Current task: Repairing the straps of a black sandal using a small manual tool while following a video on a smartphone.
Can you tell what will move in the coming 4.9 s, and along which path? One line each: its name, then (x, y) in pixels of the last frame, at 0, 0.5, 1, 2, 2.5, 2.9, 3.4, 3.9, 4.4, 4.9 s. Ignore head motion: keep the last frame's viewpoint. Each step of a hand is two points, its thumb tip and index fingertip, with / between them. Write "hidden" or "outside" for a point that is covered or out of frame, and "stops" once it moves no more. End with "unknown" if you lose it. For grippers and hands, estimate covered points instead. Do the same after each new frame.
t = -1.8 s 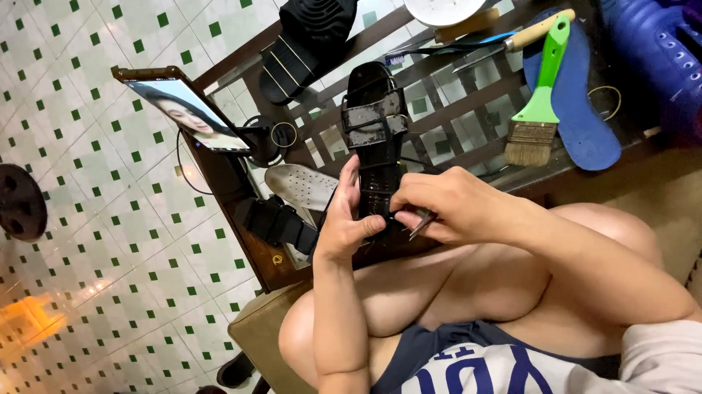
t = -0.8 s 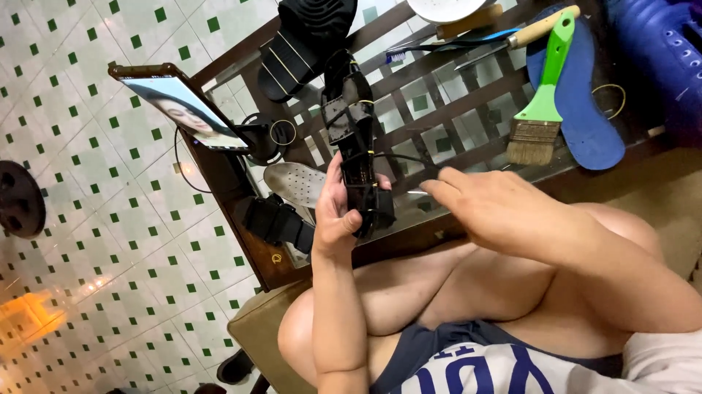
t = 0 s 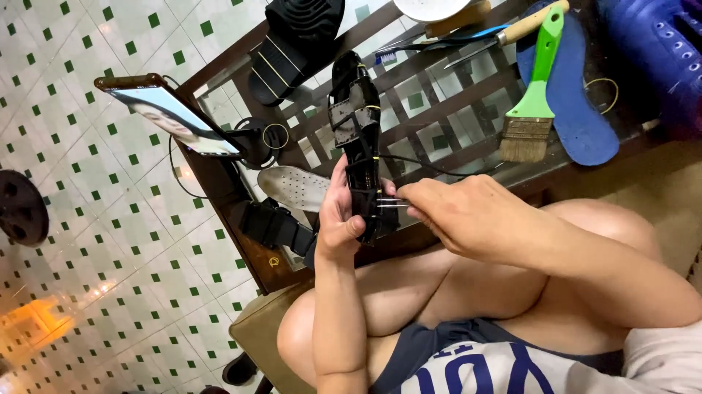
black sandal with worn gray straps: (359, 144) (358, 144) (349, 143) (351, 145) (345, 143) (335, 140) (325, 143) (318, 143) (311, 145) (298, 155)
small metal tweezers: (399, 202) (398, 205) (405, 197) (401, 194) (398, 187) (389, 223) (384, 236) (383, 241) (416, 224) (419, 204)
left hand: (358, 227)/(354, 145) (368, 226)/(347, 147) (355, 226)/(341, 148) (365, 225)/(342, 147) (368, 220)/(338, 147) (364, 210)/(329, 149) (345, 210)/(322, 147) (365, 219)/(317, 149) (379, 236)/(308, 156) (400, 230)/(302, 170)
right hand: (411, 209)/(407, 203) (417, 208)/(417, 204) (435, 193)/(417, 188) (432, 190)/(412, 191) (438, 181)/(405, 171) (415, 215)/(392, 202) (403, 235)/(397, 220) (419, 245)/(393, 217) (395, 228)/(392, 219) (393, 211)/(398, 214)

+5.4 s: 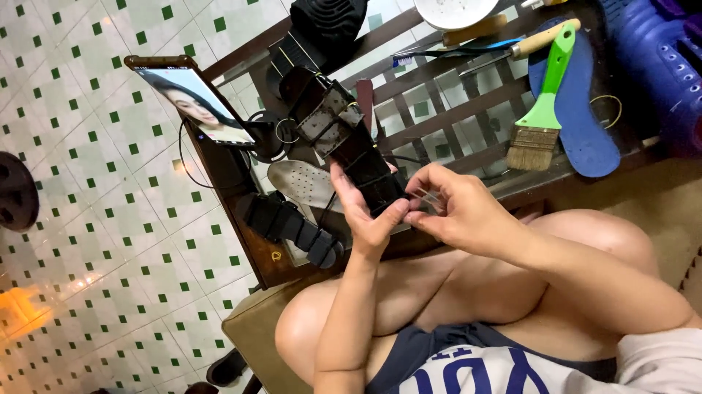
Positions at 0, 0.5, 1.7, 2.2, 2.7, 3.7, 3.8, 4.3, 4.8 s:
black sandal with worn gray straps: (344, 140) (358, 140) (386, 150) (385, 152) (383, 150) (376, 155) (377, 155) (376, 157) (328, 153)
small metal tweezers: (430, 200) (447, 165) (424, 151) (427, 176) (421, 206) (425, 196) (419, 198) (407, 198) (430, 189)
left hand: (405, 204)/(339, 156) (406, 219)/(350, 147) (375, 246)/(390, 146) (366, 242)/(384, 156) (364, 233)/(382, 167) (359, 225)/(386, 152) (359, 222)/(386, 152) (367, 223)/(381, 165) (423, 228)/(329, 167)
right hand: (416, 219)/(413, 196) (416, 181)/(418, 172) (404, 181)/(404, 172) (401, 203)/(404, 200) (408, 233)/(394, 204) (410, 222)/(390, 188) (408, 222)/(386, 183) (415, 224)/(387, 186) (421, 198)/(396, 187)

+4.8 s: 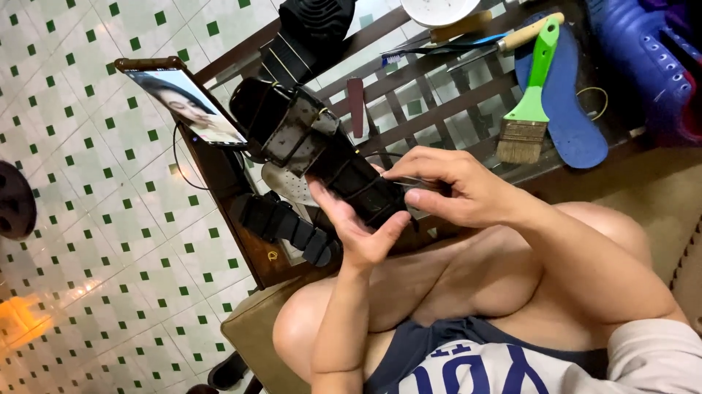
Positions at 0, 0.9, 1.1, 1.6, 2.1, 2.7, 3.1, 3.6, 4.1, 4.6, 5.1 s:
black sandal with worn gray straps: (320, 151) (340, 148) (339, 147) (339, 142) (356, 114) (369, 100) (371, 92) (375, 80) stops
small metal tweezers: (421, 184) (419, 190) (418, 194) (411, 182) (420, 165) (431, 158) (431, 151) (433, 145) stops
left hand: (416, 222)/(321, 165) (402, 193)/(360, 162) (400, 184)/(360, 164) (398, 187)/(362, 165) (263, 139)/(199, 137) (250, 162)/(189, 165) (232, 174)/(179, 168) (230, 126)/(144, 127) (246, 91)/(141, 95) (247, 95)/(153, 89) (241, 93)/(140, 89)
right hand: (412, 192)/(387, 183) (408, 201)/(407, 194) (408, 201)/(403, 190) (394, 206)/(386, 175) (399, 187)/(388, 166) (406, 179)/(394, 157) (408, 172)/(398, 150) (408, 163)/(398, 141) stops

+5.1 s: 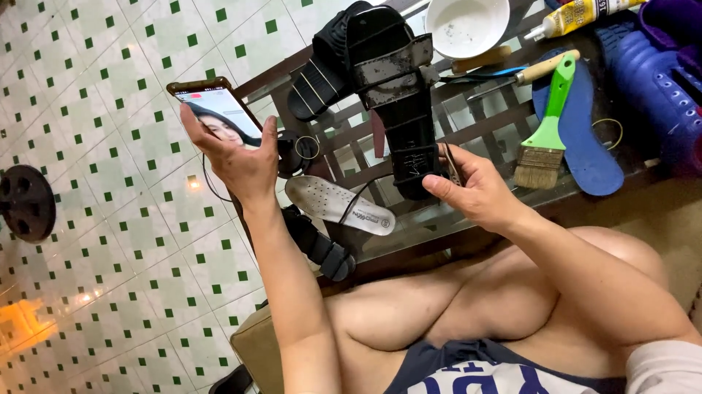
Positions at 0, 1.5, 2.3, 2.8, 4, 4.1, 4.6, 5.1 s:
black sandal with worn gray straps: (401, 101) (355, 145) (377, 151) (372, 147) (421, 132) (423, 131) (426, 127) (399, 151)
small metal tweezers: (452, 164) (451, 195) (439, 217) (454, 189) (470, 161) (472, 161) (472, 159) (448, 184)
left hand: (269, 108)/(180, 100) (391, 189)/(394, 176) (401, 221)/(399, 184) (407, 219)/(395, 190) (242, 133)/(187, 123) (232, 136)/(180, 128) (241, 202)/(217, 186) (425, 190)/(412, 174)
right hand: (423, 181)/(415, 157) (430, 199)/(427, 199) (423, 236)/(431, 247) (441, 198)/(439, 207) (436, 165)/(435, 182) (437, 164)/(435, 180) (442, 161)/(438, 176) (423, 192)/(425, 205)

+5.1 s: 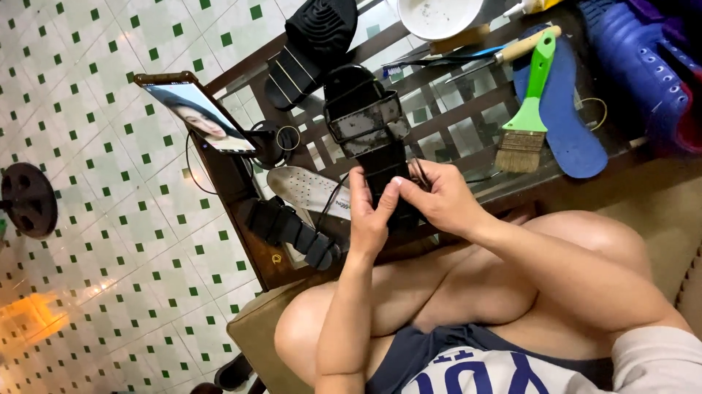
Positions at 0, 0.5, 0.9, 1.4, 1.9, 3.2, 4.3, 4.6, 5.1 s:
black sandal with worn gray straps: (371, 142) (342, 146) (330, 149) (322, 153) (341, 158) (325, 162) (332, 156) (335, 153) (342, 152)
small metal tweezers: (421, 174) (429, 171) (426, 196) (420, 216) (424, 240) (406, 217) (418, 190) (417, 188) (421, 181)
left hand: (397, 182)/(386, 166) (365, 183)/(359, 163) (357, 188)/(350, 167) (346, 189)/(335, 162) (341, 191)/(350, 167) (332, 196)/(329, 160) (367, 191)/(341, 166) (371, 188)/(349, 167) (363, 192)/(353, 165)
right hand: (396, 184)/(399, 196) (404, 174)/(395, 185) (400, 204)/(408, 211) (405, 225)/(428, 236) (406, 254)/(430, 260) (390, 225)/(387, 215) (396, 206)/(396, 199) (392, 209)/(394, 197) (396, 193)/(395, 190)

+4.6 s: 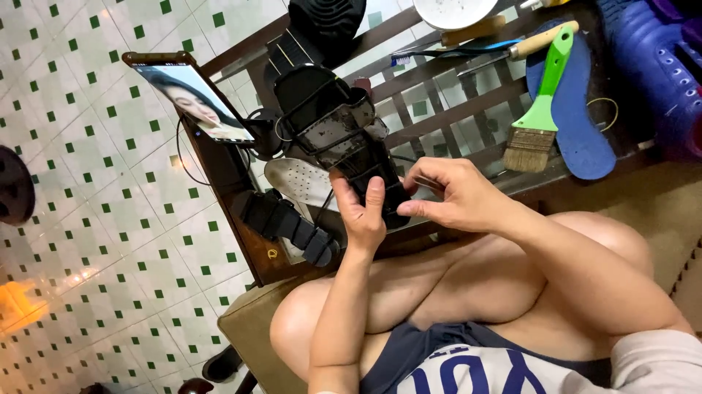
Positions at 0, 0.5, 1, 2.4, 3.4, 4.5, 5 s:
black sandal with worn gray straps: (344, 144) (351, 144) (408, 149) (439, 133) (441, 123) (499, 123) (473, 132)
small metal tweezers: (429, 184) (434, 177) (469, 139) (484, 95) (514, 104) (581, 95) (552, 101)
left hand: (379, 182)/(357, 159) (371, 186)/(361, 158) (409, 194)/(407, 173) (405, 202)/(443, 170) (411, 194)/(427, 163) (468, 268)/(475, 262) (427, 255)/(432, 248)
right hand: (403, 204)/(405, 193) (407, 189)/(405, 185) (429, 141)/(429, 135) (466, 94)/(465, 124) (484, 97)/(482, 120) (552, 89)/(534, 103) (518, 98)/(521, 125)

